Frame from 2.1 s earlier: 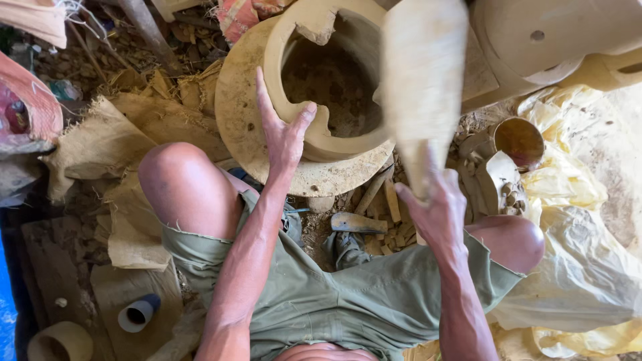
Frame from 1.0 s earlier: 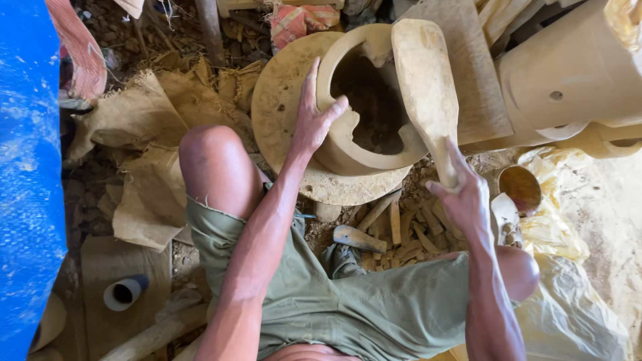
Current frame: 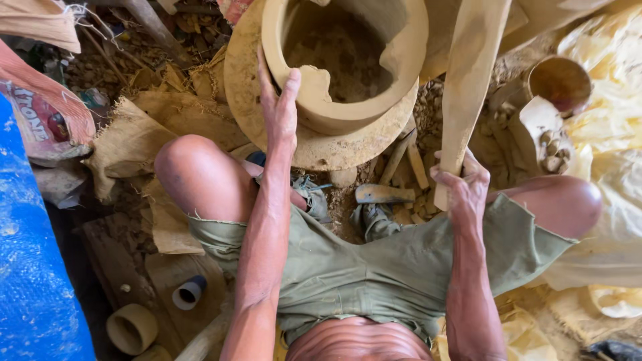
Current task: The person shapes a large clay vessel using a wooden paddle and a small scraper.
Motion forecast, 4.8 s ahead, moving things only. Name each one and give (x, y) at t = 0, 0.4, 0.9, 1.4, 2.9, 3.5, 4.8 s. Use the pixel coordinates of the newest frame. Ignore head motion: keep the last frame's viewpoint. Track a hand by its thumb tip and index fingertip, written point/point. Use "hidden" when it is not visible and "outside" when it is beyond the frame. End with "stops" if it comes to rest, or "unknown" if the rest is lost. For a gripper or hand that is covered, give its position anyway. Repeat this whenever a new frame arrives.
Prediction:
large clay vessel: (343, 50) (345, 58) (350, 65) (350, 65) (337, 57) (336, 56) (324, 41)
wide wooden paddle: (469, 80) (447, 112) (444, 116) (428, 147) stops
narrow wooden paddle: (416, 160) (416, 160) (416, 160) (416, 160) (487, 124) (418, 109) (406, 107)
round pottery turntable: (321, 85) (321, 85) (321, 85) (321, 85) (321, 91) (317, 98) (300, 94)
left hand: (297, 72)/(259, 53) (302, 71)/(266, 47) (316, 73)/(263, 43) (374, 128)/(346, 59) (384, 122)/(359, 76) (361, 39)/(380, 47) (320, 22)/(342, 17)
right hand: (437, 174)/(441, 152) (437, 165)/(436, 153) (448, 146)/(448, 139) (409, 168)/(416, 157) (440, 170)/(454, 151) (418, 169)/(441, 102) (445, 159)/(441, 115)

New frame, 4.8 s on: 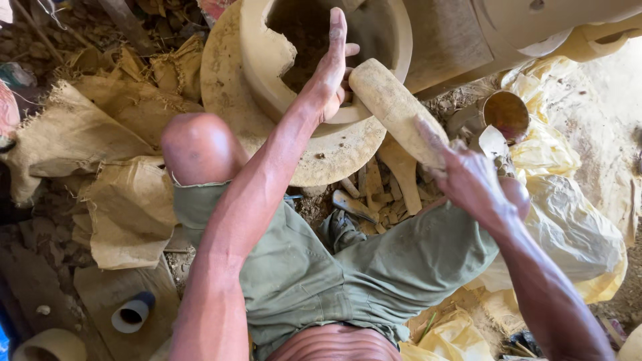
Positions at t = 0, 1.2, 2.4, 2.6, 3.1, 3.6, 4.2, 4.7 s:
large clay vessel: (326, 45) (340, 51) (335, 53) (332, 55) (328, 66) (320, 68) (316, 62) (324, 62)
narrow wooden paddle: (403, 115) (470, 166) (456, 156) (451, 156) (509, 123) (488, 95) (408, 123) (419, 114)
round pottery turntable: (299, 95) (329, 99) (329, 96) (328, 94) (308, 95) stops
left hand: (332, 26)/(342, 23) (385, 128)/(356, 92) (387, 130)/(344, 94) (384, 99)/(355, 105) (361, 57)/(370, 67) (340, 49)/(346, 39) (332, 38)/(344, 39) (333, 38)/(339, 39)
right hand: (437, 166)/(436, 125) (442, 198)/(482, 157) (431, 198)/(473, 149) (430, 200)/(472, 146) (462, 184)/(520, 134) (463, 152)/(506, 98) (437, 180)/(432, 134) (440, 179)/(440, 148)

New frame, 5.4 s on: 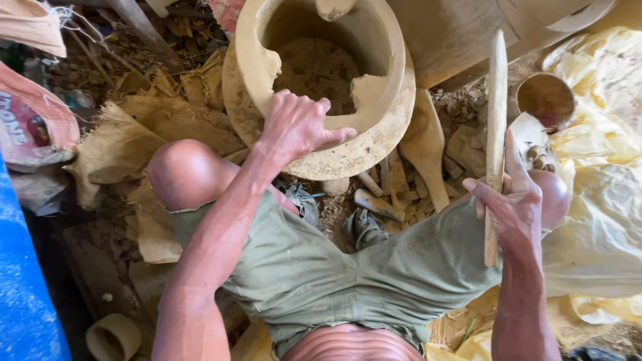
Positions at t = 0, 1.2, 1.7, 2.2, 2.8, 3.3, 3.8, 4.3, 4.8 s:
large clay vessel: (320, 60) (332, 53) (329, 61) (326, 62) (325, 60) (335, 60) (333, 62) (344, 70) (337, 81)
narrow wooden paddle: (496, 145) (453, 141) (435, 123) (400, 137) (425, 109) (399, 136) (456, 110) (415, 137) (394, 151)
round pottery turntable: (319, 93) (316, 83) (309, 90) (306, 89) (306, 89) (306, 89) (306, 89) (322, 92) (314, 99)
left hand: (356, 137)/(320, 113) (361, 149)/(352, 99) (382, 136)/(376, 96) (310, 47)/(343, 46) (318, 51)/(335, 27) (330, 55)/(341, 29) (314, 50)/(331, 31) (365, 149)/(342, 114) (370, 138)/(349, 101)
right hand: (465, 184)/(509, 134) (434, 189)/(473, 135) (426, 190)/(452, 131) (437, 190)/(429, 157) (422, 196)/(438, 151) (415, 196)/(429, 143) (435, 175)/(475, 119) (409, 150)/(412, 150) (382, 170)/(381, 168)

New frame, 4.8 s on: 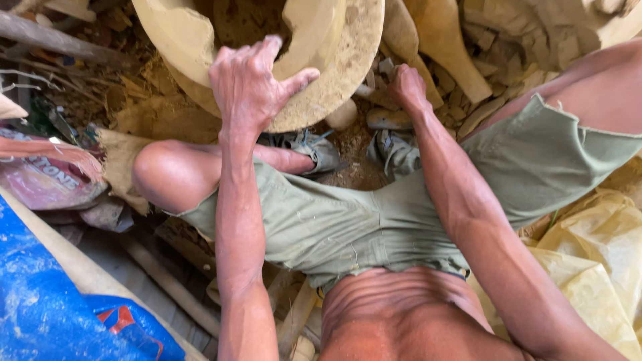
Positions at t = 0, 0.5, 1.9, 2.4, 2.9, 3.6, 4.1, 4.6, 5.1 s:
large clay vessel: (246, 25) (239, 26) (241, 21) (245, 24) (255, 29) (238, 25) (213, 9) stops
blue clay-stained scraper: (389, 119) (391, 125) outside (334, 23) (316, 51) (321, 53) (327, 40) outside (320, 32)
round pottery turntable: (266, 42) (268, 38) (261, 47) (256, 57) stops
left hand: (320, 76)/(276, 39) (314, 61)/(286, 30) (318, 35)/(288, 62) (322, 31)/(296, 75) (319, 40)/(284, 73) (309, 35)/(282, 74) (304, 46)/(282, 66) (311, 37)/(291, 79) (323, 23)/(296, 66)
right hand: (393, 80)/(392, 77) (404, 125)/(407, 113) (324, 58)/(325, 47) (331, 75)/(323, 75) (314, 76)/(313, 70) (326, 83)/(322, 79) (334, 59)/(335, 53) (327, 37)/(335, 45) (320, 68)/(320, 61)

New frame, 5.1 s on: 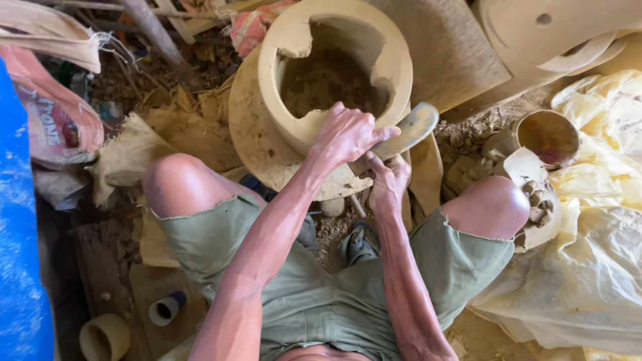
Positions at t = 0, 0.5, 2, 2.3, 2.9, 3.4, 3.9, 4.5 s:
large clay vessel: (334, 75) (338, 66) (331, 62) (331, 56) (331, 59) (332, 58) (333, 60) (329, 51)
blue clay-stained scraper: (401, 133) (395, 128) (434, 101) (379, 122) (384, 117) (430, 114) (425, 99) (391, 116)
round pottery turntable: (319, 115) (321, 101) (304, 100) stops
left hand: (398, 129)/(359, 142) (394, 124)/(351, 137) (392, 103)/(353, 114) (388, 112)/(348, 114) (387, 111)/(349, 110) (388, 97)/(358, 105) (386, 95)/(376, 98) (391, 105)/(366, 84)
right hand: (372, 153)/(373, 148) (365, 149)/(363, 150) (387, 132)/(389, 134) (360, 137)/(356, 139) (357, 135)/(355, 134) (390, 126)/(390, 128) (376, 126)/(373, 125) (357, 133)/(355, 128)

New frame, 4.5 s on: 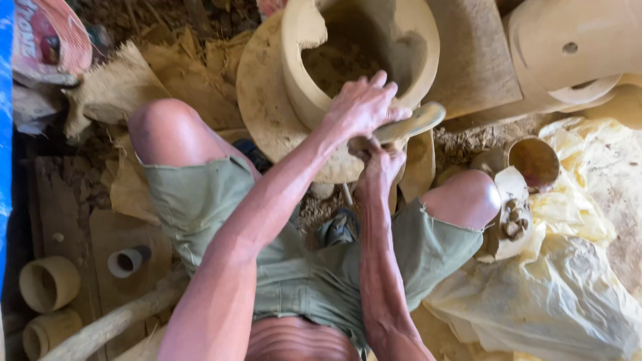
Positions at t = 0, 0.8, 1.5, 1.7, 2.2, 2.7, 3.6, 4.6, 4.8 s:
large clay vessel: (359, 52) (363, 58) (357, 61) (359, 66) (359, 65) (355, 56) (348, 63) (348, 68) (346, 61)
blue clay-stained scraper: (406, 126) (441, 115) (455, 97) (408, 134) (463, 115) (401, 125) (445, 117) (382, 128) (413, 113)
round pottery turntable: (329, 94) (332, 97) (335, 98) (339, 102) (337, 102) (334, 101) stops
left hand: (408, 116)/(386, 92) (398, 111)/(383, 63) (400, 106)/(378, 61) (396, 124)/(368, 60) (394, 111)/(353, 119) (398, 109)/(357, 120) (395, 103)/(358, 113) (392, 121)/(351, 125) (393, 117)/(355, 124)
right hand: (371, 136)/(369, 131) (393, 132)/(397, 134) (402, 127)/(404, 123) (378, 147)/(376, 140) (412, 129)/(413, 130) (363, 135)/(363, 130) (398, 126)/(402, 121) (350, 143)/(345, 141) (366, 134)/(370, 121)

